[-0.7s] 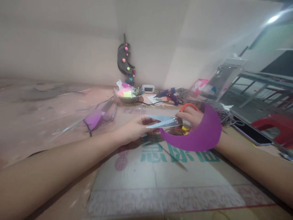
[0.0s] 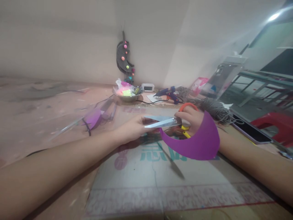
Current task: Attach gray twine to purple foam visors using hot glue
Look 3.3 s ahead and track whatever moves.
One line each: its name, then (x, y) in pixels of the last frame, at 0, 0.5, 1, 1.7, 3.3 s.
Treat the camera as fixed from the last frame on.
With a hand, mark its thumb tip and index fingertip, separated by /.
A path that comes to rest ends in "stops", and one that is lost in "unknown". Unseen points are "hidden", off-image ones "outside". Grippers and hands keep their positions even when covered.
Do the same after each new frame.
purple foam crescent visor: (201, 147) (202, 143) (201, 140) (201, 150) (200, 143)

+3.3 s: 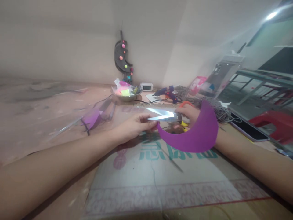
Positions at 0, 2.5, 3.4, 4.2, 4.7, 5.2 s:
purple foam crescent visor: (198, 141) (200, 148) (197, 150) (153, 161) (150, 150) (151, 153)
scissors with orange and yellow handles: (177, 117) hidden (167, 110) stops
left hand: (161, 123)/(158, 127) (160, 126)/(158, 129) (161, 126)/(158, 130) (157, 121)/(159, 117) (162, 125)/(155, 131) (163, 128)/(157, 132)

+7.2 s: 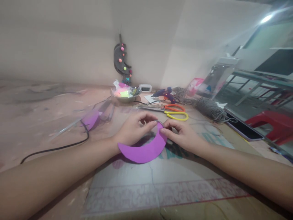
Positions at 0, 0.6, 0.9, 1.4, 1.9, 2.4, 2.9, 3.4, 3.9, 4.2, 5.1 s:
purple foam crescent visor: (149, 153) (149, 153) (149, 153) (150, 154) (148, 153) (148, 154) (167, 125) (159, 117) (167, 127) (169, 131) (169, 130)
blue hot glue gun: (163, 93) (163, 93) (163, 93) (163, 93) (163, 93) (163, 93) (163, 93) (163, 93) (163, 93) (163, 93) (183, 79)
piece of gray twine: (158, 121) (158, 121) (158, 121) (160, 123) (160, 124) (158, 123) (155, 119) (157, 125) (151, 121) (152, 122) (152, 119)
left hand: (157, 122)/(157, 121) (156, 122)/(156, 120) (157, 122)/(156, 121) (158, 122)/(155, 124) (158, 121)/(156, 123) (158, 122)/(156, 122) (156, 121)/(156, 117) (158, 122)/(160, 129) (154, 120)/(151, 125) stops
right hand: (160, 130)/(164, 135) (160, 129)/(165, 135) (160, 129)/(164, 135) (162, 124)/(164, 130) (164, 131)/(167, 138) (161, 129)/(162, 130) (175, 120)/(178, 126) (159, 136)/(158, 132) (191, 98)/(190, 99) (181, 101)/(180, 95) (173, 86)/(177, 95)

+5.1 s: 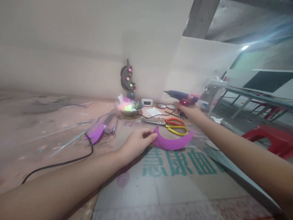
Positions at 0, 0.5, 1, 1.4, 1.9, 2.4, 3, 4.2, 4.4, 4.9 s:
purple foam crescent visor: (172, 145) (167, 133) (162, 130) (162, 138) (163, 138) (163, 138) (163, 138) (163, 137) (163, 138) (169, 136)
blue hot glue gun: (182, 98) (205, 105) (181, 137) (180, 137) (179, 136) (179, 136) (179, 136) (179, 135) (178, 134) (196, 109)
piece of gray twine: (156, 134) (151, 130) (152, 132) (153, 130) (153, 130) (153, 130) (153, 130) (153, 129) (153, 130) (154, 134)
left hand: (159, 134)/(156, 141) (153, 127)/(151, 133) (154, 128)/(149, 131) (155, 134)/(151, 135) (155, 135)/(151, 135) (155, 135)/(151, 136) (155, 135)/(151, 136) (156, 134)/(151, 136) (156, 134)/(151, 136) (158, 132)/(152, 134)
right hand: (173, 103)/(177, 111) (194, 107)/(191, 113) (173, 140)/(174, 140) (170, 142)/(174, 143) (170, 138)/(176, 142) (170, 138)/(175, 141) (170, 138)/(176, 141) (171, 137)/(175, 140) (170, 137)/(174, 139) (189, 111)/(184, 117)

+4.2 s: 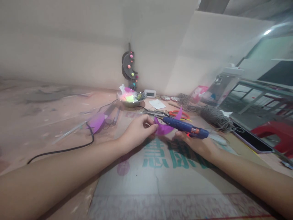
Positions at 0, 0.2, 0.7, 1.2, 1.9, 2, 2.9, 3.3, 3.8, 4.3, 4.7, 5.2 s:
purple foam crescent visor: (166, 130) (166, 130) (173, 129) (179, 134) (168, 118) (169, 118) (173, 128) (184, 140) (187, 154) (189, 156) (189, 163) (188, 165)
blue hot glue gun: (184, 126) (183, 126) (207, 98) (172, 94) (168, 99) stops
piece of gray twine: (156, 121) (156, 121) (156, 125) (159, 131) (155, 123) (155, 123) (155, 122) (160, 123) (166, 126) (166, 128) (167, 133) (166, 135)
left hand: (158, 126)/(153, 128) (159, 126)/(153, 128) (161, 124)/(154, 126) (163, 128)/(156, 129) (158, 119)/(152, 122) (157, 119)/(152, 123) (159, 121)/(154, 124) (164, 127)/(157, 128) (163, 135)/(159, 136) (165, 136)/(160, 139) (165, 133)/(170, 132) (164, 133)/(168, 135)
right hand: (174, 129)/(179, 133) (174, 129)/(178, 132) (197, 102)/(190, 109) (168, 100)/(172, 100) (202, 93)/(200, 100) (195, 103)/(196, 112) (192, 114)/(190, 115) (185, 113)/(184, 107) (167, 130)/(168, 132) (165, 134)/(167, 138) (165, 141)/(171, 147) (164, 143)/(169, 148)

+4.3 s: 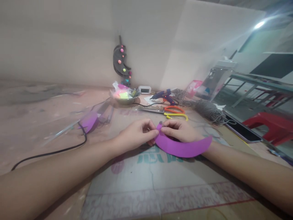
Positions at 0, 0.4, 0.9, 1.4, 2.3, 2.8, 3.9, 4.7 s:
purple foam crescent visor: (182, 150) (182, 157) (181, 158) (181, 158) (179, 158) (178, 160) stops
piece of gray twine: (160, 123) (161, 128) (160, 131) (161, 128) (160, 127) (160, 128) stops
left hand: (159, 132)/(155, 135) (159, 129)/(164, 128) (158, 129)/(162, 131) (160, 131)/(161, 123) (159, 128)/(163, 125) (159, 128)/(160, 127) (158, 128)/(158, 130) (159, 133)/(154, 139)
right hand: (159, 130)/(162, 133) (159, 137)/(166, 142) (159, 139)/(164, 143) (159, 136)/(163, 139) (162, 128)/(163, 129) (161, 129)/(162, 130) (160, 129)/(161, 131) (160, 128)/(161, 128)

